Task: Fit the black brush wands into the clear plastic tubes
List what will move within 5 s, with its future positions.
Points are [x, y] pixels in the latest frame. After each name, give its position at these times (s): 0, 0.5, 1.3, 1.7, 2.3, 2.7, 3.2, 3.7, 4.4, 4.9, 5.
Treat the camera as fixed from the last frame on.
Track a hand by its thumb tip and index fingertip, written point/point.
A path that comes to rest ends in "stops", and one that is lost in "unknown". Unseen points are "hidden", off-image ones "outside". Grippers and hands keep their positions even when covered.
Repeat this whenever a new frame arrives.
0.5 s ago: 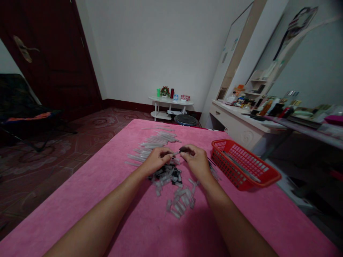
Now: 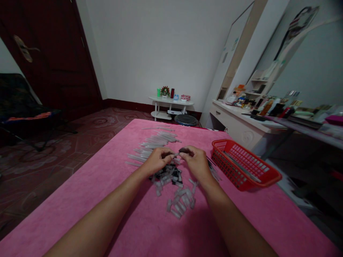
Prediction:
clear plastic tube: [173, 155] [173, 155] [173, 156] [173, 156] [167, 146] [154, 145] [149, 151] [150, 151] [157, 154] [161, 155] [161, 155]
left hand: [175, 157]/[176, 160] [175, 158]/[177, 160] [175, 158]/[177, 161] [175, 158]/[177, 161] [171, 148]/[173, 146] [151, 139]/[153, 137] [142, 134]/[141, 147] [141, 139]/[141, 140] [139, 136]/[141, 147] [146, 138]/[144, 150] [146, 138]/[144, 150]
right hand: [181, 153]/[179, 152] [181, 152]/[181, 158] [181, 153]/[181, 158] [182, 152]/[183, 159] [181, 156]/[183, 161] [182, 171]/[179, 168] [184, 166]/[183, 165] [176, 163]/[173, 161] [171, 160]/[168, 159] [174, 161]/[171, 161] [174, 161]/[171, 162]

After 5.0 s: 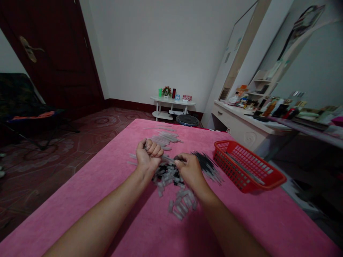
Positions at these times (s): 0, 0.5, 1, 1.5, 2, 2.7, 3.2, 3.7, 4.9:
clear plastic tube: [163, 156] [194, 144] [236, 159] hidden hidden hidden hidden hidden hidden
clear plastic tube: hidden hidden [161, 155] [162, 156] [165, 154] [172, 154] [153, 141] [154, 143] [173, 156]
thin black wand: hidden [192, 164] [192, 164] [191, 164] [184, 161] [180, 156] hidden hidden hidden
left hand: [148, 138]/[146, 150] [159, 135]/[167, 138] [159, 157]/[161, 153] [160, 156]/[163, 155] [162, 154]/[167, 153] [169, 155]/[175, 154] [156, 139]/[155, 137] [159, 142]/[159, 139] [170, 158]/[177, 156]
right hand: [176, 162]/[173, 163] [203, 147]/[200, 146] [229, 152]/[232, 153] [197, 169]/[197, 166] [192, 163]/[189, 162] [187, 154]/[186, 150] [181, 166]/[178, 164] [178, 173]/[177, 169] [182, 158]/[182, 158]

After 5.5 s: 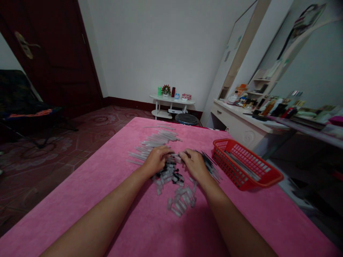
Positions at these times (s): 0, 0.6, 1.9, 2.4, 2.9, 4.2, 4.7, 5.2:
clear plastic tube: [172, 154] [172, 154] [172, 155] [159, 142] [168, 153] [160, 146] stops
left hand: [169, 155]/[176, 154] [170, 155]/[176, 154] [170, 156]/[176, 156] [162, 141]/[160, 136] [173, 155]/[176, 156] [159, 139]/[158, 139] stops
right hand: [180, 154]/[181, 159] [180, 153]/[181, 162] [181, 152]/[182, 163] [183, 178]/[182, 175] [181, 154]/[178, 153] [179, 165]/[177, 163] [178, 162]/[176, 161] [187, 169]/[188, 166]

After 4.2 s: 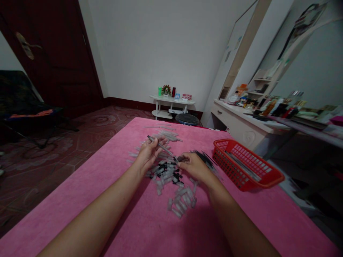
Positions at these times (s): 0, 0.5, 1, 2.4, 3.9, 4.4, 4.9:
clear plastic tube: [161, 146] [161, 146] [159, 146] [158, 145] [164, 156] [164, 156] [175, 153]
small clear cap: hidden hidden [189, 161] [178, 154] [176, 158] [178, 160] [185, 156]
left hand: [159, 139]/[158, 139] [159, 140]/[158, 140] [158, 139]/[157, 140] [157, 139]/[157, 139] [150, 147]/[145, 152] [151, 146]/[147, 150] [160, 140]/[167, 140]
right hand: [179, 165]/[177, 164] [179, 162]/[176, 161] [188, 169]/[189, 166] [179, 155]/[183, 153] [178, 160]/[178, 163] [176, 158]/[180, 160] [185, 157]/[182, 157]

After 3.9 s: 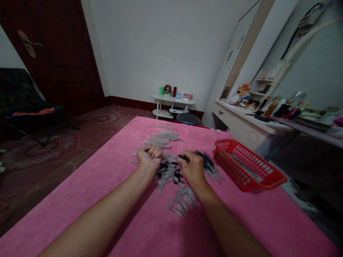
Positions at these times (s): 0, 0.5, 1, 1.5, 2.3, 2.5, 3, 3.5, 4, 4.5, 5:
clear plastic tube: [165, 155] [166, 155] [177, 152] [236, 152] hidden hidden hidden hidden hidden hidden hidden
thin black wand: hidden hidden hidden hidden hidden hidden hidden hidden [193, 163] [191, 163] [184, 159]
small clear cap: [177, 158] [179, 159] [186, 156] hidden hidden hidden hidden hidden hidden hidden hidden
left hand: [151, 147]/[147, 151] [152, 145]/[148, 149] [162, 139]/[168, 140] [167, 156]/[169, 153] [169, 159]/[173, 158] [169, 159]/[174, 158] [167, 158]/[172, 157] [161, 156]/[164, 153] [161, 157]/[161, 156] [169, 158]/[170, 156] [169, 157]/[170, 156]
right hand: [179, 159]/[179, 162] [178, 158]/[182, 160] [187, 157]/[183, 157] [240, 150]/[241, 149] [188, 169]/[183, 167] [189, 166]/[184, 165] [181, 160]/[175, 152] [186, 162]/[182, 159] [196, 159]/[197, 157] [193, 165]/[194, 163] [189, 161]/[187, 160]

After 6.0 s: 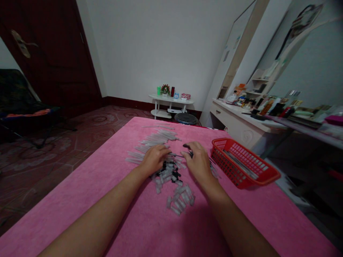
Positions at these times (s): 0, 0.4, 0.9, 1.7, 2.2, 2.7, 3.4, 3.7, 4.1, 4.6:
clear plastic tube: [169, 154] [146, 138] [170, 153] [170, 155] [171, 155] [172, 157] stops
left hand: [166, 155]/[173, 153] [149, 135]/[152, 133] [168, 156]/[172, 154] [169, 157]/[172, 155] [169, 157]/[173, 156] [169, 159]/[175, 157] [170, 160]/[175, 158] stops
right hand: [184, 151]/[183, 147] [180, 165]/[176, 163] [182, 157]/[184, 158] [181, 153]/[180, 154] [181, 156]/[178, 155] [181, 153]/[180, 162] [180, 154]/[181, 165] [180, 154]/[182, 164] [178, 156]/[180, 162] [179, 155]/[182, 168]

